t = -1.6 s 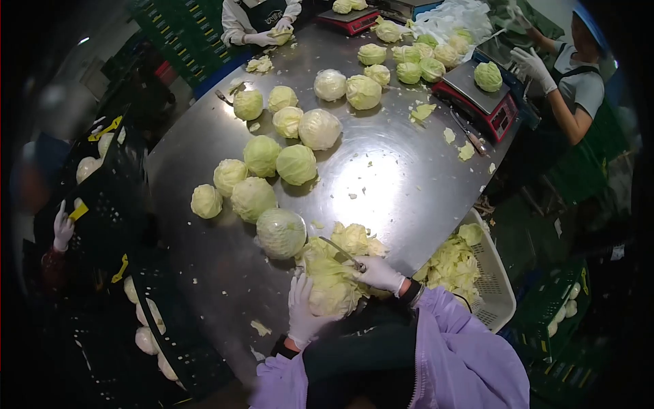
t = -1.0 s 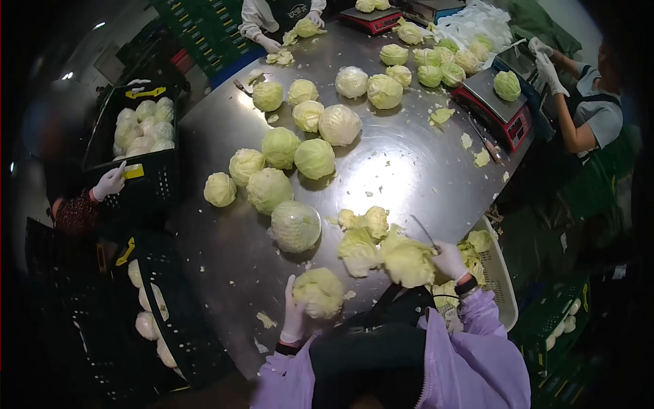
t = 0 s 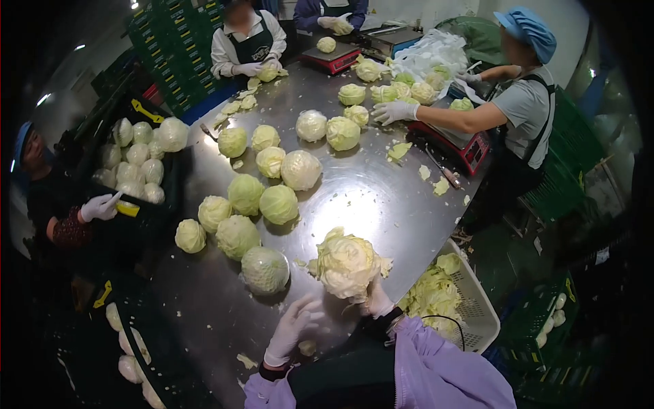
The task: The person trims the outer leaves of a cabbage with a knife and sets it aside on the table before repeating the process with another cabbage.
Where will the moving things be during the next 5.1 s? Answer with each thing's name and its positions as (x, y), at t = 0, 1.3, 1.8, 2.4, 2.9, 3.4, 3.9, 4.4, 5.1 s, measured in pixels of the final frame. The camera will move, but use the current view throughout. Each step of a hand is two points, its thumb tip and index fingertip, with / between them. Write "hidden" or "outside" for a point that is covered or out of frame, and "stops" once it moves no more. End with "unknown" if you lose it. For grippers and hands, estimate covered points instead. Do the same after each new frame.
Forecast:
curved knife: hidden (333, 288) hidden hidden (418, 206) (354, 218) (325, 213) (352, 258) (364, 282)
pale yellow-green cabbage: (347, 266) (324, 287) (332, 296) (398, 253) (401, 170) (390, 128) stops
small green cabbage: (278, 203) (278, 203) (278, 203) (278, 203) (278, 203) (278, 203) (286, 224) (306, 234) (330, 295)
left hand: (310, 311)/(313, 296) (338, 306)/(299, 269) (336, 314)/(304, 274) (310, 305)/(291, 283) (307, 307)/(268, 283) (253, 309)/(224, 306) (281, 275)/(264, 258) (332, 250)/(302, 238) (341, 331)/(315, 290)
right hand: (380, 265)/(348, 267) (348, 296)/(345, 269) (369, 273)/(362, 254) (423, 251)/(396, 248) (420, 191)/(409, 189) (346, 223)/(341, 215) (313, 225)/(314, 210) (343, 258)/(342, 251) (356, 300)/(354, 290)

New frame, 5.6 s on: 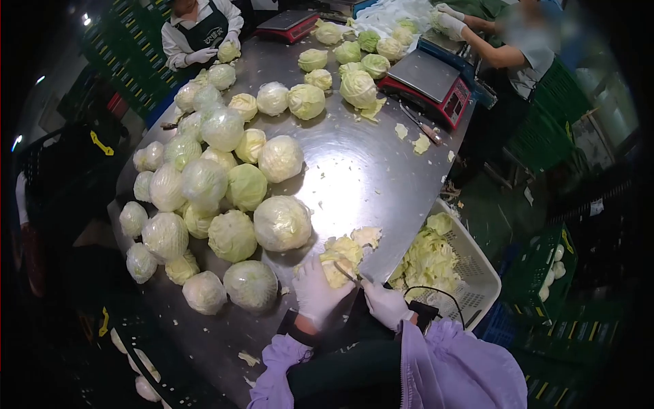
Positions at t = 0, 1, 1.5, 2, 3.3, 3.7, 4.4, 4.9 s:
curved knife: (353, 276) (316, 277) (390, 235) (316, 270) (357, 257) (357, 261) (365, 252) (340, 272)
small green cabbage: (336, 268) (284, 325) (308, 314) (294, 328) (338, 281) (337, 286) (344, 284) (333, 292)
cabbage leaf scraps: (353, 243) (353, 243) (391, 226) (423, 259) hidden hidden hidden hidden
left hand: (352, 285)/(315, 255) (253, 331)/(268, 311) (271, 316)/(287, 298) (257, 328)/(276, 310) (349, 287)/(321, 266) (346, 291)/(318, 269) (342, 291)/(323, 265) (347, 304)/(315, 273)
right hand: (366, 295)/(364, 283) (316, 292)/(309, 282) (386, 229)/(385, 222) (312, 269)/(304, 265) (363, 270)/(358, 262) (358, 274)/(358, 257) (369, 266)/(366, 261) (348, 281)/(349, 265)

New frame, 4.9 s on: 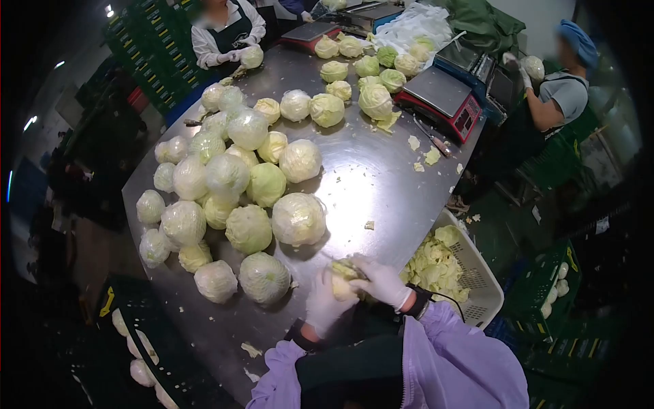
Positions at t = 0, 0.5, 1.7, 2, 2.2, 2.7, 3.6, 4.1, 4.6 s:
curved knife: (349, 266) (337, 274) (350, 252) (351, 255) (406, 252) (374, 266) (387, 257) (369, 253) (376, 258)
small green cabbage: (342, 282) (342, 286) (327, 287) (306, 285) (303, 277) (353, 256) (369, 88) stops
light green ruffled cabbage: (248, 228) (248, 228) (248, 228) (248, 228) (248, 228) (248, 228) (247, 231) (257, 231) (334, 278)
bunch of loose cabbage leaves: hidden hidden (354, 278) (355, 275) (386, 266) (428, 262) stops
left hand: (354, 298)/(326, 266) (349, 309)/(338, 277) (346, 309)/(324, 275) (301, 290)/(301, 268) (277, 280)/(305, 263) (315, 277)/(316, 258) (232, 229)/(233, 225) (243, 248)/(231, 215) (341, 310)/(321, 280)
right hand: (357, 274)/(359, 260) (350, 281)/(350, 268) (363, 265)/(360, 249) (352, 270)/(348, 259) (406, 260)/(405, 249) (377, 252)/(354, 255) (377, 261)/(371, 261) (366, 260)/(358, 253) (365, 266)/(366, 254)

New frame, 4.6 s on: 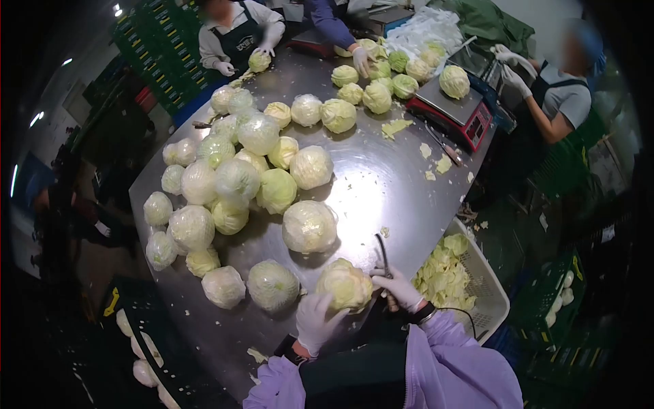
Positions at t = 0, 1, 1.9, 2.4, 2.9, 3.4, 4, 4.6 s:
curved knife: (386, 268) (382, 287) (350, 290) (360, 270) (381, 283) (384, 272) (389, 268) (379, 263)
light green ruffled cabbage: (343, 287) (364, 285) (340, 303) (339, 308) (353, 284) (355, 281) (348, 281) (341, 288)
left hand: (350, 319)/(331, 290) (380, 302)/(357, 269) (352, 315)/(318, 289) (344, 325)/(314, 296) (358, 299)/(327, 275) (359, 297)/(331, 270) (343, 292)/(323, 271) (338, 305)/(314, 282)
right hand: (375, 276)/(376, 263) (390, 301)/(393, 298) (360, 298)/(361, 280) (363, 280)/(367, 277) (374, 289)/(380, 273) (386, 286)/(386, 277) (383, 282)/(383, 275) (370, 275)/(373, 265)

